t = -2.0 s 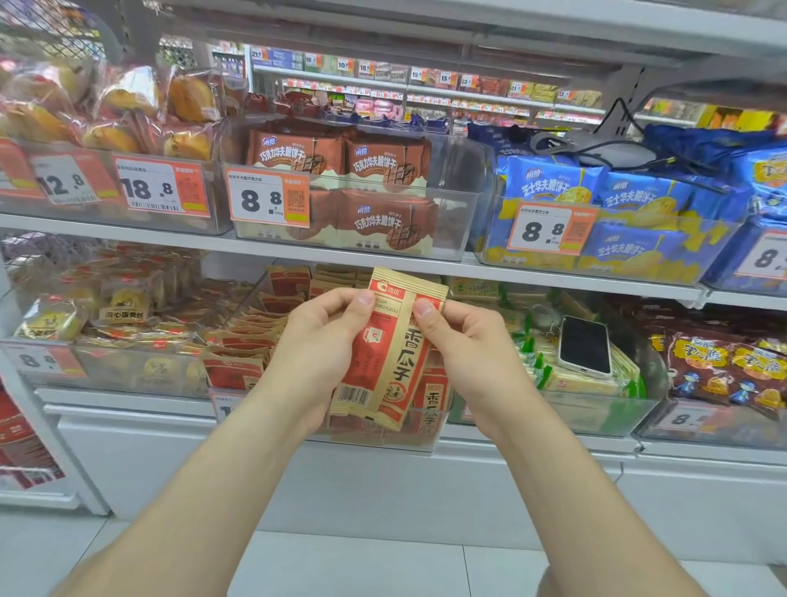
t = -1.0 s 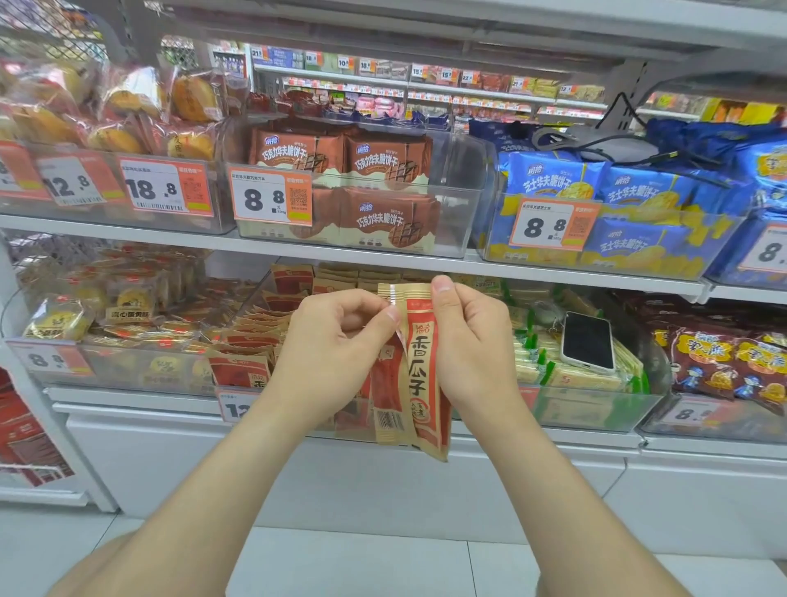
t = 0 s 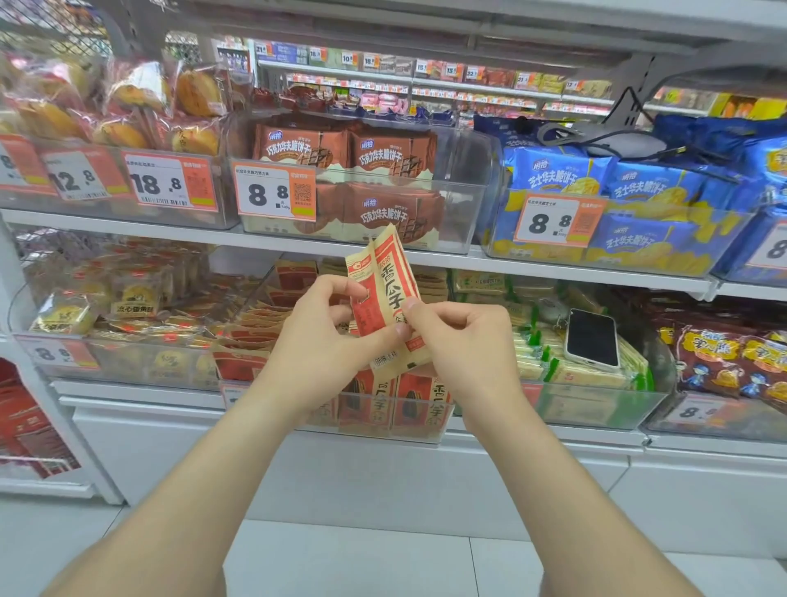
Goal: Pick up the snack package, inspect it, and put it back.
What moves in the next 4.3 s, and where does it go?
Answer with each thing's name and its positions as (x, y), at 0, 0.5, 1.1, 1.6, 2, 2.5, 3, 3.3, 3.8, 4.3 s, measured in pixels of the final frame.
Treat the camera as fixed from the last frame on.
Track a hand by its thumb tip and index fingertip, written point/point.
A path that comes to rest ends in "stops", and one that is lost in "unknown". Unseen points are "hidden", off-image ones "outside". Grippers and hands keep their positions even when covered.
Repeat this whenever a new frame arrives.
red and tan sunflower seed packet: (389, 303) (395, 310) (371, 295) (375, 309) (381, 322) (374, 340) (386, 325) (365, 266) (317, 305) (318, 311)
left hand: (406, 324)/(367, 294) (390, 341)/(375, 303) (385, 300)/(361, 297) (384, 302)/(363, 295) (403, 301)/(399, 312) (385, 280)/(402, 309) (366, 306)/(396, 312) (307, 264)/(320, 268) (312, 337)/(315, 330) (302, 328)/(320, 321)
right hand: (406, 302)/(396, 322) (402, 303)/(394, 302) (395, 316)/(388, 318) (385, 350)/(383, 353) (421, 288)/(405, 318) (411, 280)/(421, 257) (398, 283)/(421, 264) (360, 297)/(381, 267) (325, 306)/(334, 318) (335, 302)/(326, 286)

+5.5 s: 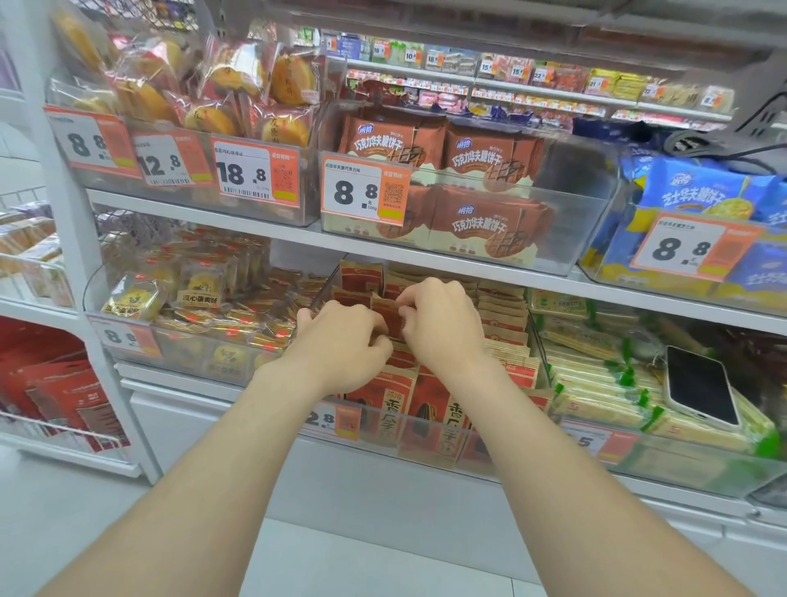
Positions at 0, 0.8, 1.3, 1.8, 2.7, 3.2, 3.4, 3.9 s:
red and tan sunflower seed packet: (391, 320) (530, 330) (535, 350) (501, 361) (516, 308) (480, 305) (482, 317) (470, 304)
left hand: (381, 330)/(390, 338) (549, 305)/(534, 314) (551, 289)/(540, 305) (500, 308)/(521, 333) (532, 330)/(506, 346) (484, 338)/(499, 298) (475, 312)/(495, 303) (447, 313)/(476, 303)
right hand: (410, 307)/(398, 298) (561, 260)/(555, 255) (557, 275)/(528, 292) (532, 302)/(505, 313) (540, 286)/(510, 329) (498, 321)/(499, 331) (475, 343)/(501, 310) (494, 360)/(497, 333)

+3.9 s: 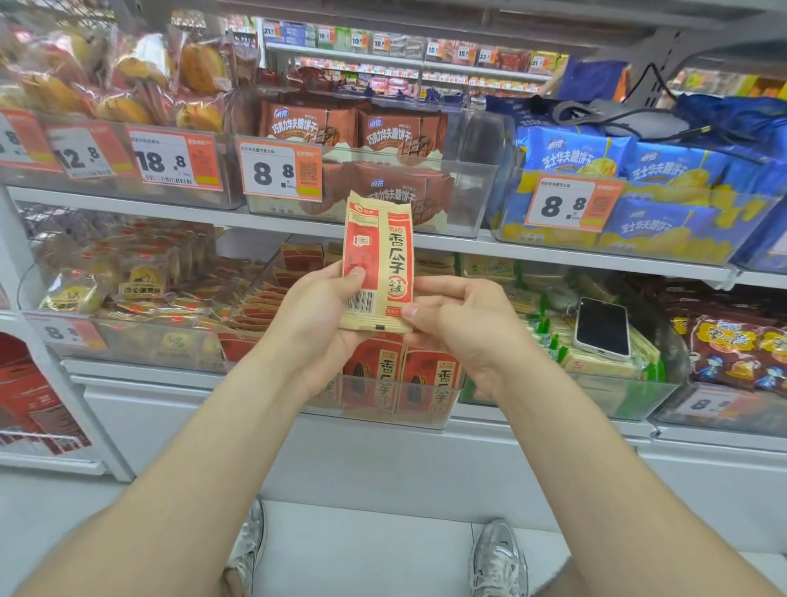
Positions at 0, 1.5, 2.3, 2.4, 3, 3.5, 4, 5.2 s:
red and tan sunflower seed packet: (378, 265) (394, 346) (411, 348) (407, 342) (418, 278) (426, 289) (399, 260) (414, 278)
left hand: (356, 274)/(383, 264) (390, 285)/(377, 266) (401, 291)/(406, 301) (396, 285)/(400, 297) (431, 324)/(403, 329) (421, 328)/(425, 337) (420, 289)/(403, 318) (420, 304)/(397, 314)
right hand: (401, 312)/(407, 290) (421, 288)/(413, 303) (436, 276)/(435, 306) (422, 273)/(421, 301) (429, 290)/(424, 293) (432, 283)/(429, 297) (422, 309)/(408, 283) (425, 331)/(425, 269)

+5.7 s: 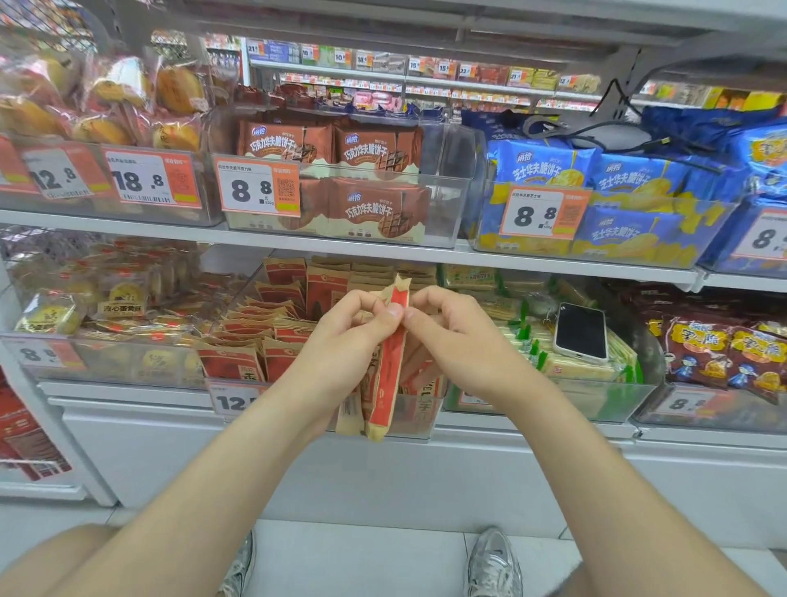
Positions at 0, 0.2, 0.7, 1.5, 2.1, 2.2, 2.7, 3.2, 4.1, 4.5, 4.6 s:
red and tan sunflower seed packet: (384, 357) (386, 359) (404, 367) (413, 293) (387, 260) (367, 256) (315, 299) (315, 298) hidden hidden hidden
left hand: (396, 305)/(394, 327) (389, 312)/(397, 330) (404, 315)/(414, 339) (391, 345)/(406, 334) (271, 297)/(289, 291) (265, 303)/(283, 303) (310, 328)/(306, 336) (305, 319)/(309, 327) (300, 332)/(302, 319) (296, 326)/(296, 334) (289, 318)/(293, 333)
right hand: (406, 309)/(398, 325) (408, 318)/(407, 330) (411, 299)/(406, 296) (424, 297)/(419, 315) (396, 262)/(418, 251) (379, 257)/(399, 252) (326, 292)/(323, 295) (343, 290)/(323, 278) (322, 293)/(314, 297) (325, 291)/(307, 290) (333, 289)/(309, 286)

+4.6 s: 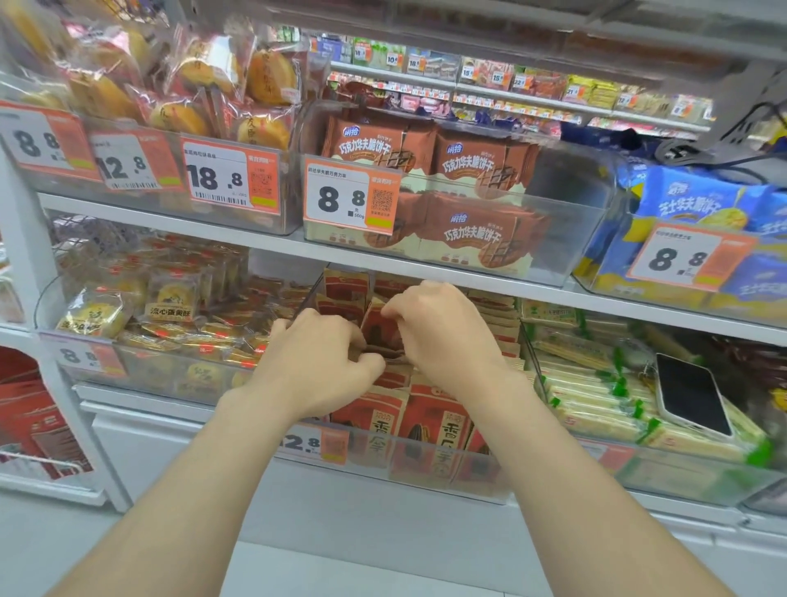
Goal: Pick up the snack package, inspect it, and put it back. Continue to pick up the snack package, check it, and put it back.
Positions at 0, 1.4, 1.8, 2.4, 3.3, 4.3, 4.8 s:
red and tan sunflower seed packet: (386, 326) (554, 405) (539, 397) (515, 328) (527, 304) (484, 365) (513, 392)
left hand: (370, 354)/(366, 367) (600, 318)/(565, 350) (549, 324)/(559, 334) (514, 276)/(512, 301) (503, 344)/(520, 299) (468, 299)/(497, 312) (497, 334)/(524, 335)
right hand: (414, 319)/(387, 313) (587, 303)/(567, 294) (571, 314)/(554, 321) (515, 386)/(526, 328) (541, 343)/(552, 345) (509, 426)/(495, 383) (565, 327)/(533, 339)

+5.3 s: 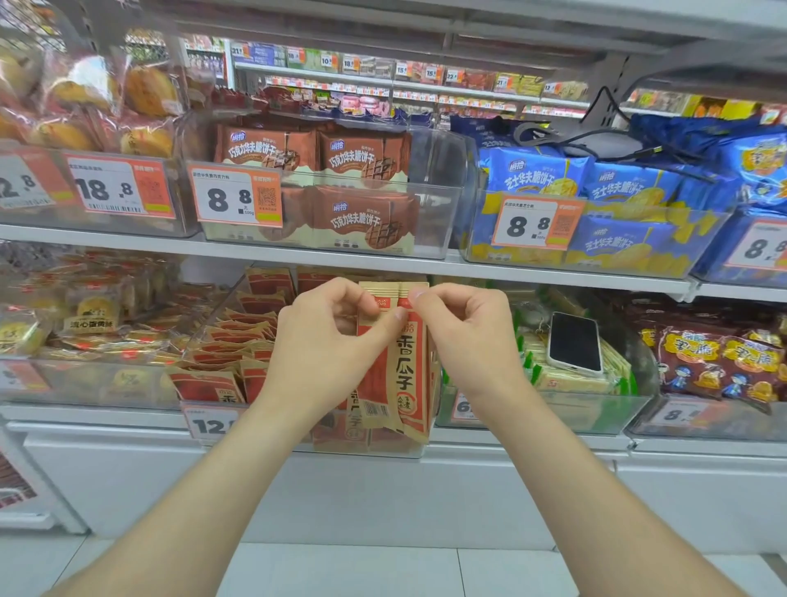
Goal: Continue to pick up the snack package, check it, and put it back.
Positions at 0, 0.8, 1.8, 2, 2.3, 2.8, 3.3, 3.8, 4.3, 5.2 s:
red and tan sunflower seed packet: (395, 359) (378, 297) (402, 295) (391, 289) (383, 277) (382, 292) (368, 345) (378, 356) (388, 358) (362, 291)
left hand: (404, 306)/(379, 315) (363, 283)/(346, 301) (383, 338)/(392, 345) (384, 326)/(378, 327) (398, 325)/(368, 325) (389, 330)/(363, 322) (399, 308)/(362, 314) (386, 314)/(387, 333) (413, 349)/(409, 336) (333, 320)/(342, 303)
right hand: (417, 292)/(404, 313) (402, 320)/(384, 313) (406, 297)/(408, 305) (413, 298)/(398, 286) (400, 318)/(399, 321) (401, 328)/(394, 329) (394, 350)/(375, 313) (404, 327)/(405, 336) (413, 296)/(412, 296) (370, 330)/(381, 303)

